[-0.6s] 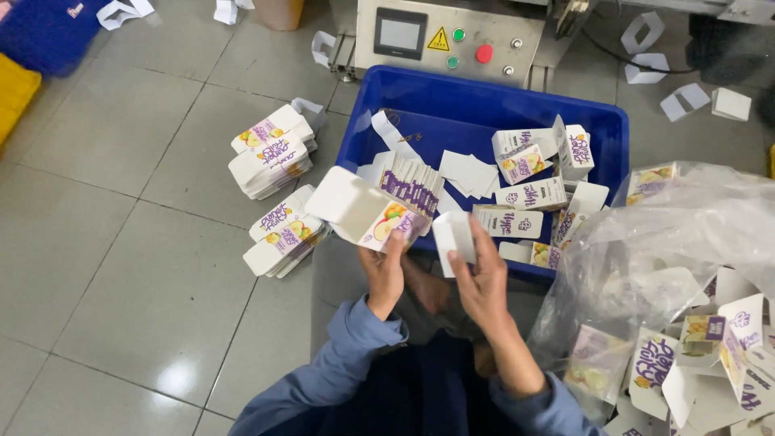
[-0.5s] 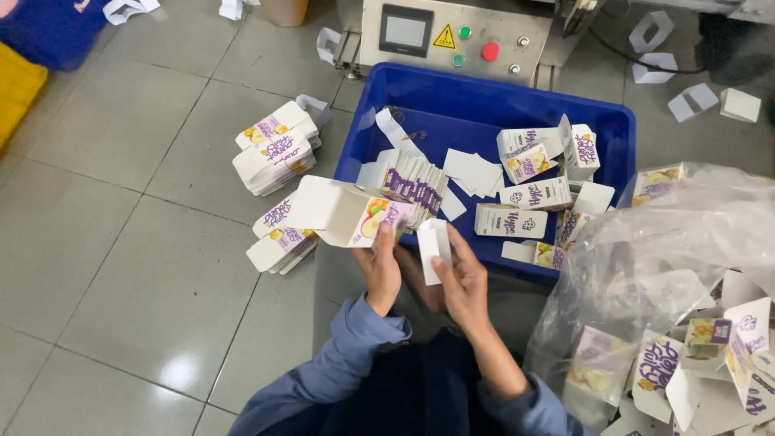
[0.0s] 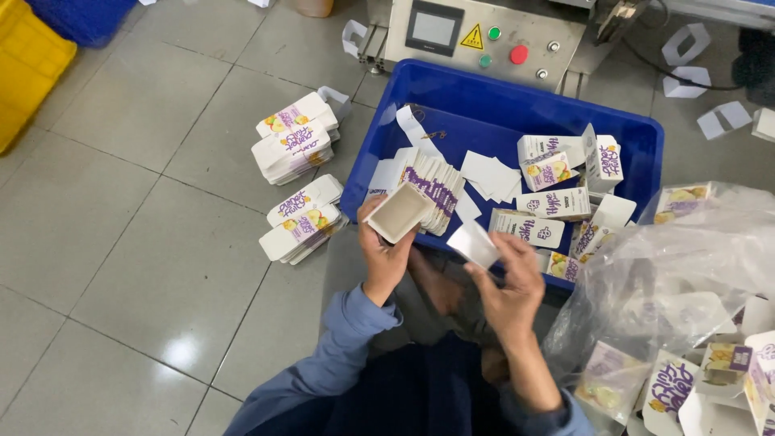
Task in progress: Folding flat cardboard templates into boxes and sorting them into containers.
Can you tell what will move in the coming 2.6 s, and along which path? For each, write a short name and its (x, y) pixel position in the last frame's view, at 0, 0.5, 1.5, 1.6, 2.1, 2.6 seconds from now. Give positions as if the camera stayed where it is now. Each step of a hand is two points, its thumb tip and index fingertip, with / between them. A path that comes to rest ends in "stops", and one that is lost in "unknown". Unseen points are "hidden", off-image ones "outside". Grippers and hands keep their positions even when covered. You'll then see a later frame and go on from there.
purple and white printed carton: (400, 213) (433, 234) (436, 236) (439, 237) outside outside
left hand: (422, 224)/(388, 202) (433, 245)/(429, 217) (444, 241)/(426, 217) (447, 250)/(427, 219) (489, 335)/(489, 301) (592, 345)/(571, 341)
right hand: (463, 264)/(489, 232) (451, 261)/(430, 244) (429, 253)/(433, 255) (417, 269)/(434, 249) outside outside

